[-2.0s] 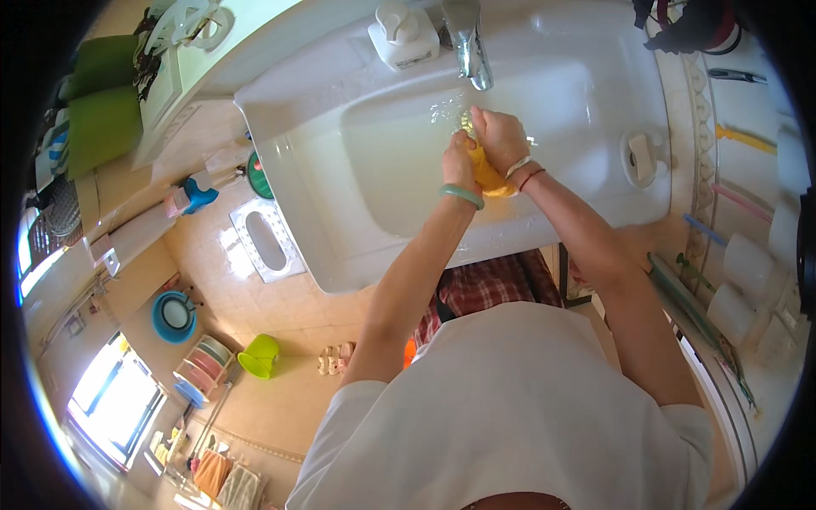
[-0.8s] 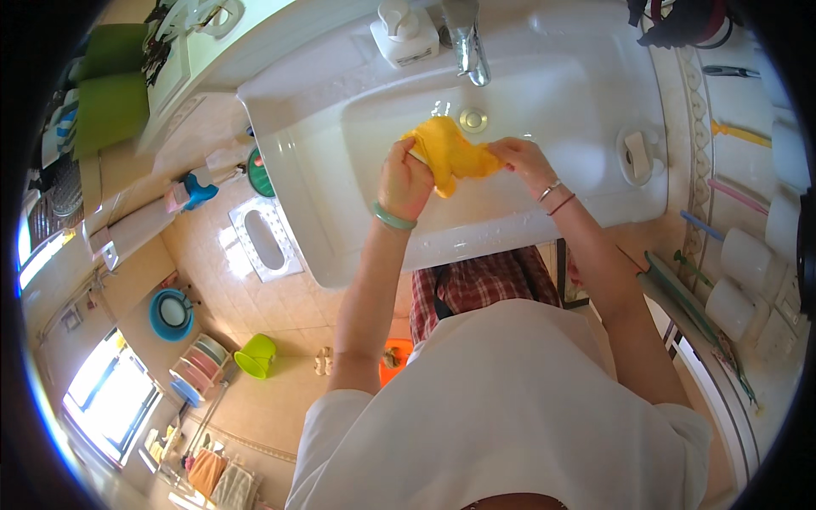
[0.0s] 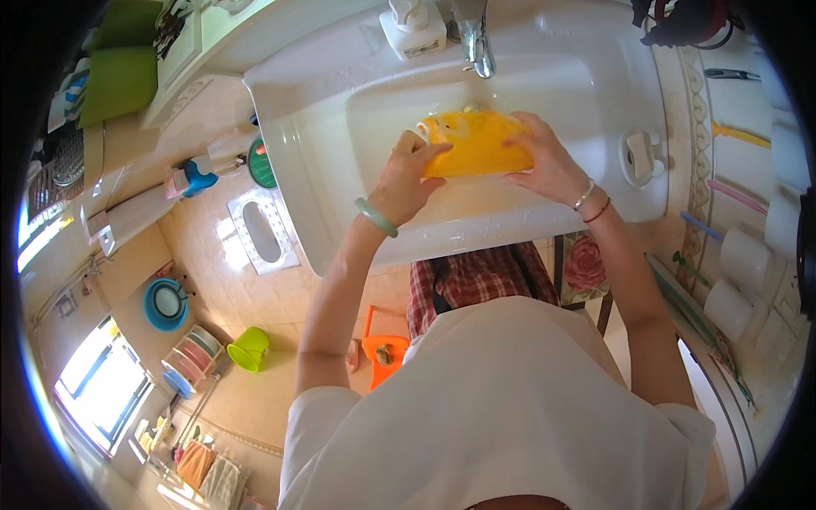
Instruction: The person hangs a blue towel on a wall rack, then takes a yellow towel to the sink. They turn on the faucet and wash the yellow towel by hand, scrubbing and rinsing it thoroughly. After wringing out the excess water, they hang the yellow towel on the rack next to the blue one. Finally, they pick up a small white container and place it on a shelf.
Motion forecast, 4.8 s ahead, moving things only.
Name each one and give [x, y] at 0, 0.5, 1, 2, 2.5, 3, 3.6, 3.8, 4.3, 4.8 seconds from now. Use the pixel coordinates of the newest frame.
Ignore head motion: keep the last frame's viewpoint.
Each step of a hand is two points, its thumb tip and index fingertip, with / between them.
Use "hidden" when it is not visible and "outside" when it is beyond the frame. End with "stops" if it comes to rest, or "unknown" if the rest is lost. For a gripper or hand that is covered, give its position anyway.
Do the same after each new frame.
yellow towel: [473, 143] [477, 128] [493, 134] [492, 164] [485, 141] [465, 133] [484, 142] [480, 152] [477, 150] [474, 149]
left hand: [438, 168]/[445, 147] [447, 109]/[471, 122] [449, 123]/[460, 131] [468, 126]/[474, 135] [430, 114]/[450, 119] [425, 123]/[411, 102] [449, 144]/[444, 131] [435, 116]/[443, 128] [447, 119]/[468, 128] [454, 127]/[468, 134]
right hand: [509, 158]/[511, 131] [438, 167]/[448, 166] [445, 134]/[456, 145] [477, 106]/[484, 122] [508, 99]/[502, 104] [500, 146]/[506, 139] [506, 114]/[496, 132] [512, 112]/[489, 124] [448, 128]/[456, 138] [470, 119]/[479, 125]

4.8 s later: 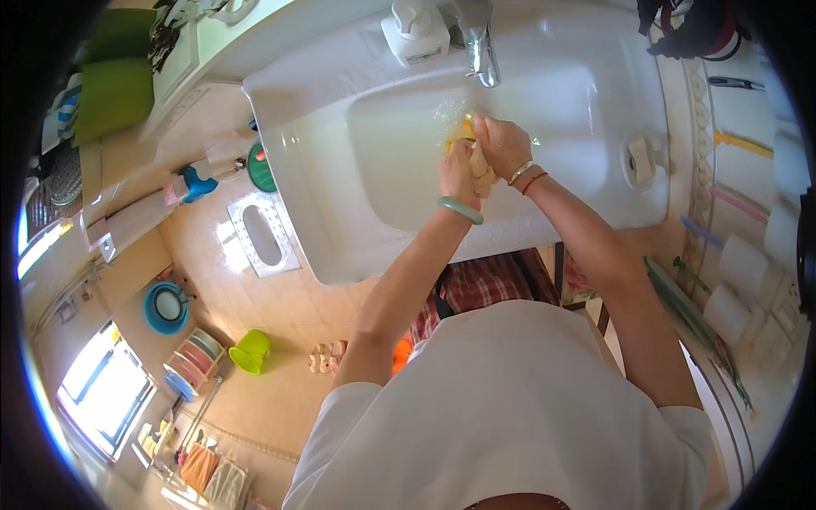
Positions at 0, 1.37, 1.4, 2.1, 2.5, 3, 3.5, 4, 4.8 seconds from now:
yellow towel: [474, 156] [472, 134] [470, 137] [483, 176] [481, 166] [490, 160] [499, 154] [509, 140] [456, 147]
left hand: [454, 134]/[468, 141] [434, 109]/[460, 122] [438, 107]/[465, 124] [461, 137]/[467, 145] [460, 132]/[462, 139] [446, 129]/[452, 139] [447, 126]/[458, 135] [448, 127]/[462, 141] [411, 119]/[417, 145]
right hand: [470, 126]/[479, 131] [444, 171]/[446, 157] [442, 178]/[443, 166] [469, 124]/[479, 137] [471, 120]/[481, 131] [454, 125]/[466, 136] [443, 146]/[450, 151] [456, 138]/[461, 143] [500, 139]/[497, 129]

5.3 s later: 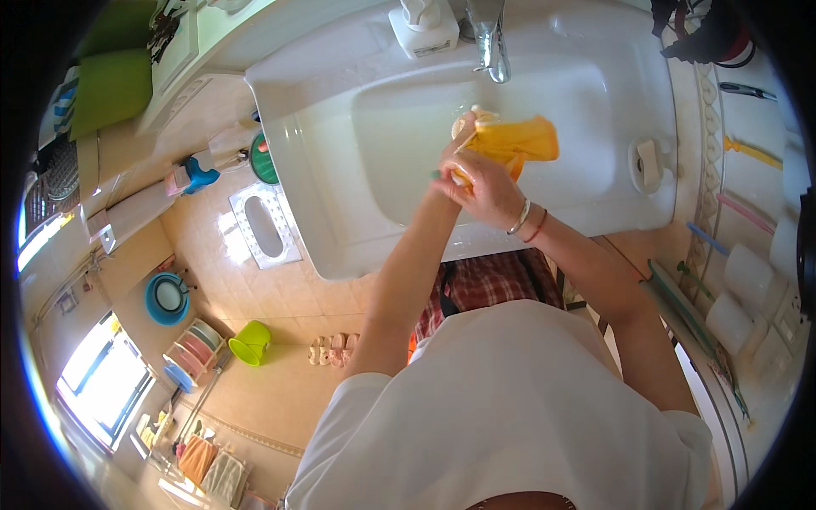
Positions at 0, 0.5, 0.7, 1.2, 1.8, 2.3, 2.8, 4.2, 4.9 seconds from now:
yellow towel: [506, 143] [485, 134] [491, 167] [487, 156] [461, 157] [500, 146] hidden [497, 129] [498, 147]
left hand: [466, 112]/[494, 119] [460, 128]/[473, 129] [469, 138]/[479, 140] [437, 129]/[446, 130] [408, 119]/[426, 126] [445, 123]/[480, 126] [465, 127]/[471, 129] [462, 129]/[473, 138] [452, 122]/[475, 125]
right hand: [442, 180]/[449, 171] [452, 157]/[458, 163] [481, 119]/[488, 132] [517, 98]/[501, 120] [487, 169]/[484, 120] [444, 194]/[449, 183] [471, 131]/[478, 139] [457, 149]/[464, 153] [453, 146]/[465, 154]

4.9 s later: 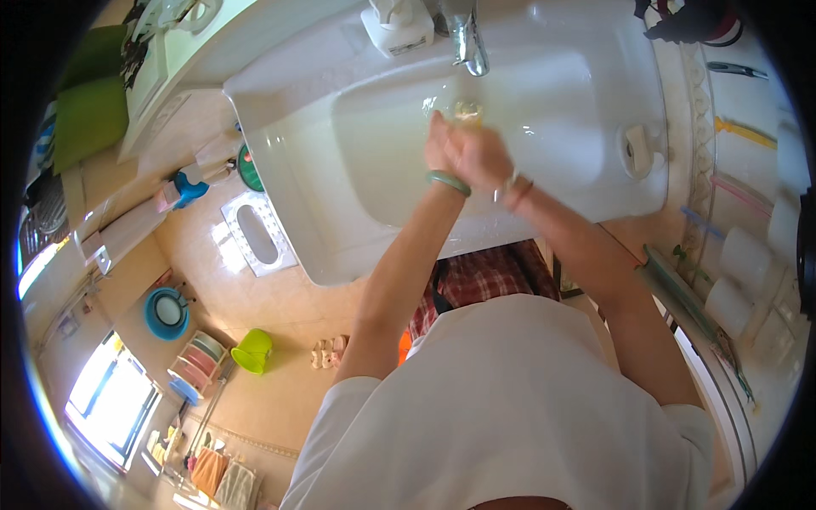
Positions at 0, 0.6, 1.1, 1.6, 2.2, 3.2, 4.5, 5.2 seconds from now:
yellow towel: [488, 140] [489, 155] [472, 153] [484, 129] [482, 125] [471, 162] [480, 159] [479, 153]
left hand: [441, 116]/[464, 119] [446, 115]/[468, 120] [461, 148]/[478, 128] [406, 129]/[435, 117] [427, 115]/[429, 106] [448, 129]/[464, 137] [454, 122]/[474, 127] [451, 120]/[471, 125]
right hand: [441, 140]/[454, 148] [501, 100]/[503, 110] [516, 102]/[513, 99] [551, 105]/[541, 111] [525, 129]/[529, 114] [464, 125]/[466, 127] [475, 31]/[450, 64] [517, 45]/[501, 61]

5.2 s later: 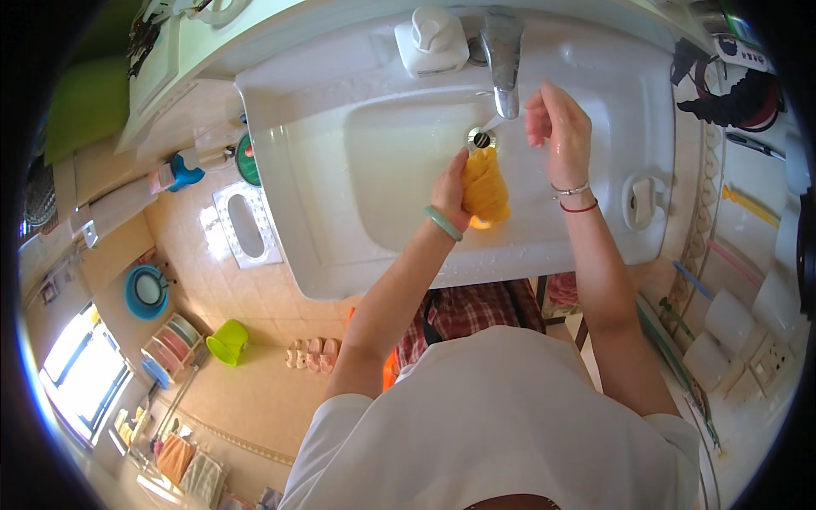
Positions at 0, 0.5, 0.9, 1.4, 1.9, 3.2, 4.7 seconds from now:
yellow towel: [485, 187] [480, 130] [473, 122] [476, 121] [486, 133] [489, 158] [482, 142]
left hand: [462, 151]/[480, 157] [445, 119]/[461, 114] [462, 119]/[473, 111] [481, 131]/[474, 129] [470, 102]/[483, 111] [465, 117]/[473, 125] [465, 113]/[492, 121]
right hand: [545, 90]/[525, 102] [502, 116]/[502, 118] [454, 144]/[461, 144] [474, 119]/[478, 126] [456, 158]/[461, 157] [475, 118]/[482, 122] [460, 172]/[469, 152]

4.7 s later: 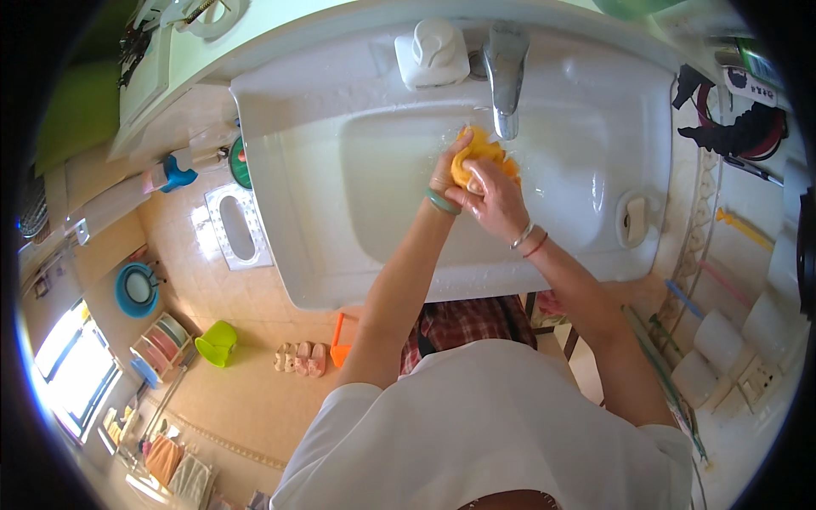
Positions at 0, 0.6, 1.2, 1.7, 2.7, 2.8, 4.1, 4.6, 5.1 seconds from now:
yellow towel: [479, 158] [467, 140] [469, 142] [487, 200] [486, 200] [488, 173] [470, 166] [483, 160] [487, 161]
left hand: [464, 127]/[490, 136] [454, 124]/[461, 141] [458, 125]/[475, 134] [467, 137]/[482, 135] [466, 133]/[477, 138] [469, 134]/[481, 138] [446, 133]/[468, 129] [467, 127]/[475, 134] [471, 129]/[482, 134]
right hand: [456, 188]/[466, 168] [449, 157]/[458, 157] [447, 170]/[456, 166] [468, 134]/[473, 140] [465, 147]/[473, 155] [475, 135]/[481, 147] [476, 171]/[465, 152] [485, 126]/[492, 137] [498, 130]/[499, 128]

